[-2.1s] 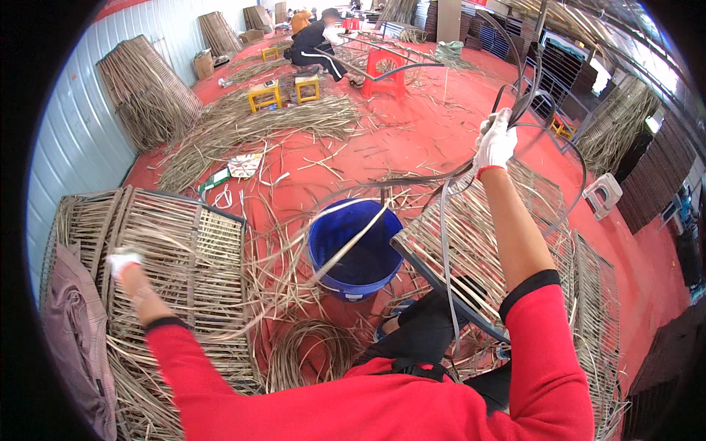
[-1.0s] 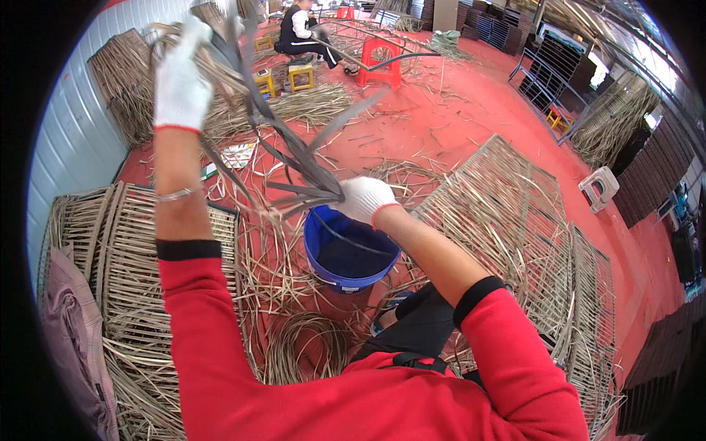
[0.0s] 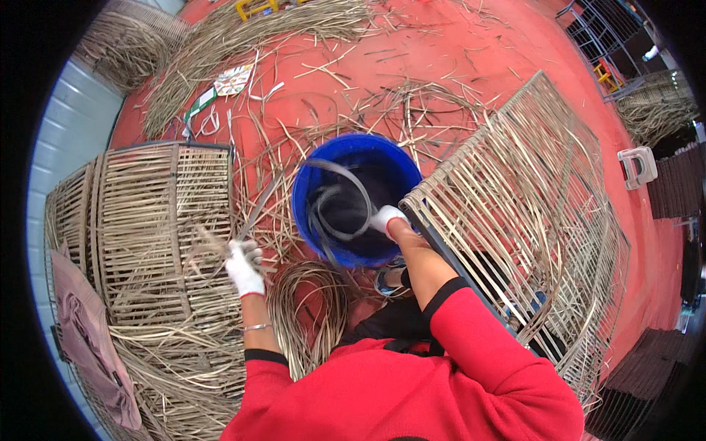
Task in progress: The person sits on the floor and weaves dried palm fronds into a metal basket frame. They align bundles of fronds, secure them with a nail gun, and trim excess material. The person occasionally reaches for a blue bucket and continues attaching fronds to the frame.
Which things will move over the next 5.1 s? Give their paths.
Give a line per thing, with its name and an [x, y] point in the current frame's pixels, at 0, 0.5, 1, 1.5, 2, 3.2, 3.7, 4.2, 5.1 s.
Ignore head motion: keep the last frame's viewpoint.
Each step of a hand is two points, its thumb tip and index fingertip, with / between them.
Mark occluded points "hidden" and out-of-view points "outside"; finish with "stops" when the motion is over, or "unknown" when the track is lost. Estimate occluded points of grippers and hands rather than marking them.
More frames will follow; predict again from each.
blue plastic bucket: [356, 201] [356, 201] [356, 201] [352, 195] [350, 188] [269, 164] [456, 160] stops
bunch of dark gray strips: [345, 209] [349, 202] [351, 179] [349, 185] [280, 157] stops
bundle of tan palm fronds: [226, 251] [264, 206] [276, 187] [275, 193] [276, 183] [199, 200] outside [389, 93] [604, 131]
metal basket frame woven with fronds: [518, 204] [518, 204] [518, 204] [518, 204] [518, 204] [518, 204] [527, 205] [512, 206] [504, 209]
left hand: [228, 242]/[243, 242] [285, 203]/[287, 203] [304, 194]/[280, 192] [297, 201]/[285, 201] [293, 191]/[283, 190] [201, 178]/[209, 191] outside [415, 111]/[415, 121] [533, 154]/[527, 158]
right hand: [371, 223]/[380, 222] [375, 220]/[373, 209] [356, 177]/[365, 169] [373, 141]/[375, 144] [354, 211]/[360, 197] [445, 309]/[439, 299] [511, 330]/[509, 317] [502, 314]/[502, 302] [694, 166]/[669, 147]

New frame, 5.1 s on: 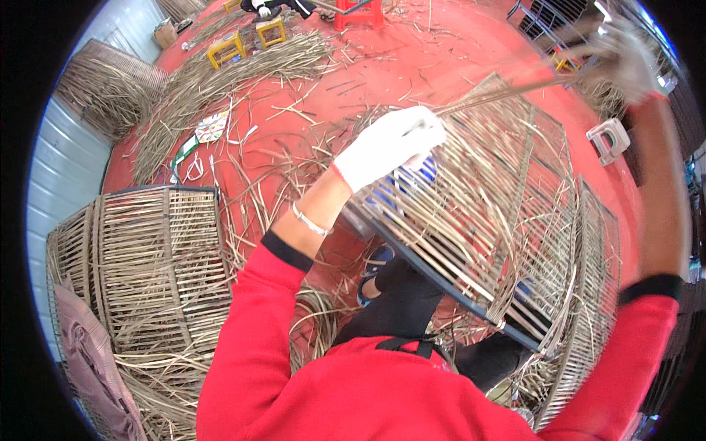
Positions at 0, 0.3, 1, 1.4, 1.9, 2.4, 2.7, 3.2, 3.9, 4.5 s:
blue plastic bucket: [400, 185] [400, 185] [382, 162] [309, 175] [292, 193] [293, 209] [339, 234] stops
bundle of tan palm fronds: [496, 96] [583, 145] [606, 253] [605, 307] [613, 307] [567, 307] [524, 305] [521, 310] [513, 312] [515, 311]
metal basket frame woven with fronds: [480, 209] [480, 209] [480, 209] [480, 209] [480, 209] [480, 209] [480, 209] [480, 209] [480, 209] [463, 237]
left hand: [434, 137]/[436, 143] [365, 139]/[366, 142] [391, 152]/[392, 139] [277, 201]/[264, 183] [252, 227]/[250, 208] [254, 224]/[245, 204] [468, 286]/[470, 282] [535, 305]/[533, 314] [518, 325]/[514, 327] [519, 325]/[514, 326]
right hand: [611, 87]/[581, 85] [642, 269]/[641, 266] [614, 351]/[626, 342] [617, 322]/[621, 320] [622, 303]/[612, 307] [632, 196]/[624, 192] [527, 296]/[515, 305] [506, 349]/[495, 349] [501, 358]/[490, 354] [539, 334]/[545, 330]

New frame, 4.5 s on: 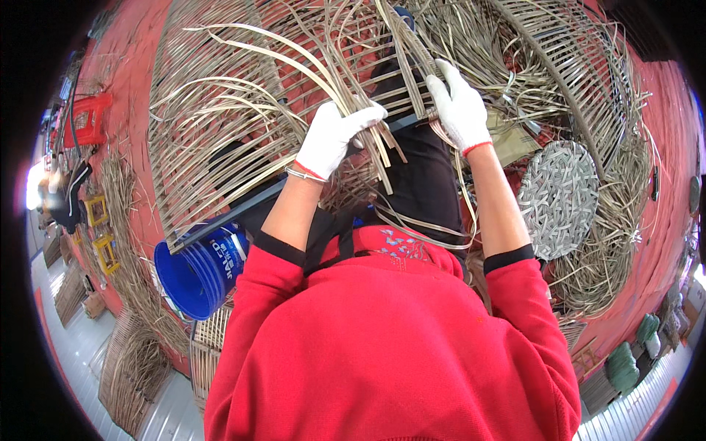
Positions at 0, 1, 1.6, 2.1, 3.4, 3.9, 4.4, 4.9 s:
bundle of tan palm fronds: [347, 108] [346, 133] [335, 138] [334, 146] [334, 132] [313, 107] [311, 129] [310, 128]
dark gray nail gun: [466, 163] [466, 163] [466, 163] [466, 163] [466, 163] [466, 163] [466, 163] [451, 159]
left hand: [372, 112]/[377, 116] [371, 129]/[371, 133] [363, 143]/[368, 148] [358, 168]/[361, 162] [361, 141]/[366, 139] [343, 135]/[340, 130] [339, 140]/[338, 138] [340, 144]/[342, 140]
right hand: [428, 79]/[439, 62] [394, 178]/[392, 167] [388, 162]/[378, 174] [375, 188]/[347, 200] [406, 75]/[414, 58] [310, 114]/[314, 94] [513, 144]/[517, 137] [440, 165]/[442, 156]

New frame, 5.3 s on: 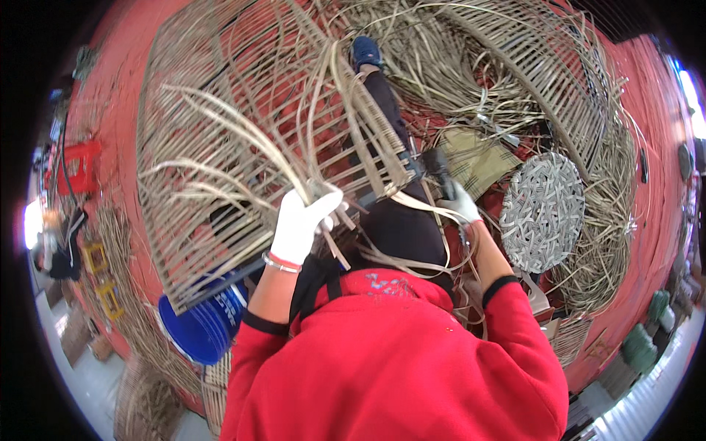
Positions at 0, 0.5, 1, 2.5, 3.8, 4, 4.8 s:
bundle of tan palm fronds: [300, 185] [329, 155] [356, 139] [373, 131] [372, 136] [374, 134] [380, 135]
dark gray nail gun: [440, 176] [555, 208] [432, 209] [420, 186] [417, 181] [414, 182] [408, 193]
left hand: [334, 195]/[334, 192] [355, 182]/[350, 182] [371, 162]/[357, 169] [389, 151]/[369, 161] [394, 155]/[368, 164] [395, 155]/[370, 161] [396, 157]/[376, 159]
right hand: [437, 201]/[449, 177] [525, 235]/[535, 211] [445, 248]/[451, 219] [446, 213]/[438, 185] [443, 215]/[444, 185] [441, 216]/[443, 187] [439, 220]/[440, 195]

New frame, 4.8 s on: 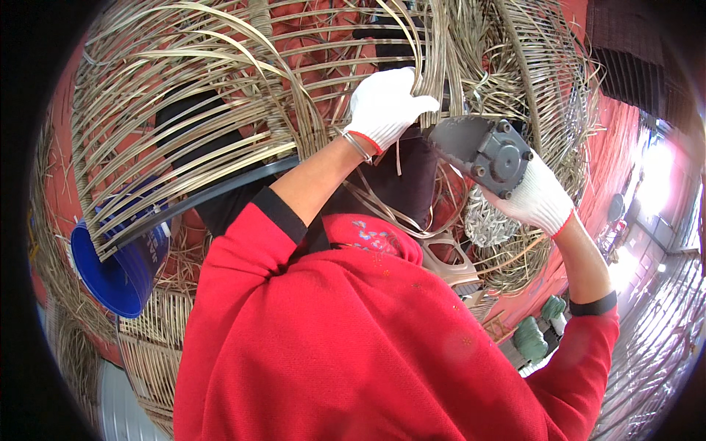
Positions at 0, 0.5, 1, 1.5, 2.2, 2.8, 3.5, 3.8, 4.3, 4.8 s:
bundle of tan palm fronds: [426, 75] [401, 67] [403, 76] [406, 73] [408, 69] [383, 93] [432, 85] [408, 95] [385, 71] [395, 76]
dark gray nail gun: [483, 154] [503, 143] [496, 145] [489, 141] [482, 137] [522, 149] [515, 111] [496, 99] [508, 139] [496, 151]
left hand: [436, 105]/[406, 96] [420, 107]/[413, 109] [431, 107]/[414, 107] [434, 105]/[417, 106] [431, 104]/[418, 106] [411, 114]/[406, 127] [471, 141]/[467, 131] [445, 139]/[445, 133] [415, 107]/[410, 110] [413, 116]/[404, 118]
right hand: [482, 186]/[482, 162] [494, 182]/[492, 161] [488, 184]/[485, 152] [485, 180]/[479, 157] [483, 179]/[478, 151] [498, 186]/[502, 159] [483, 167]/[483, 127] [470, 154]/[461, 140] [484, 179]/[491, 146] [475, 192]/[483, 155]

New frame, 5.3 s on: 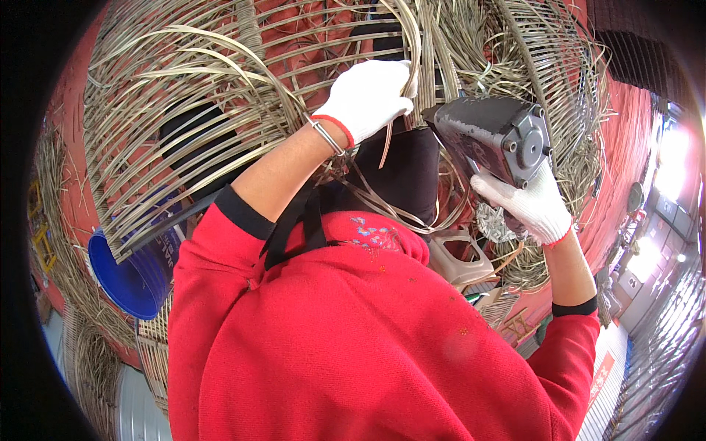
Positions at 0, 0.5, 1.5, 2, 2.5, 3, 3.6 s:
bundle of tan palm fronds: [414, 64] [423, 63] [425, 58] [387, 51] [399, 54] [401, 60] [410, 65]
dark gray nail gun: [491, 138] [479, 145] [467, 134] [496, 141] [485, 144] [471, 139] [495, 141]
left hand: [415, 108]/[398, 87] [416, 105]/[400, 89] [421, 101]/[406, 84] [401, 80]/[395, 73] [405, 62]/[391, 58] [400, 117]/[406, 111] [415, 102]/[390, 98]
right hand: [474, 180]/[479, 150] [467, 191]/[473, 150] [473, 170]/[462, 135] [487, 185]/[488, 151] [475, 188]/[476, 150] [467, 182]/[466, 145] [485, 186]/[479, 145]

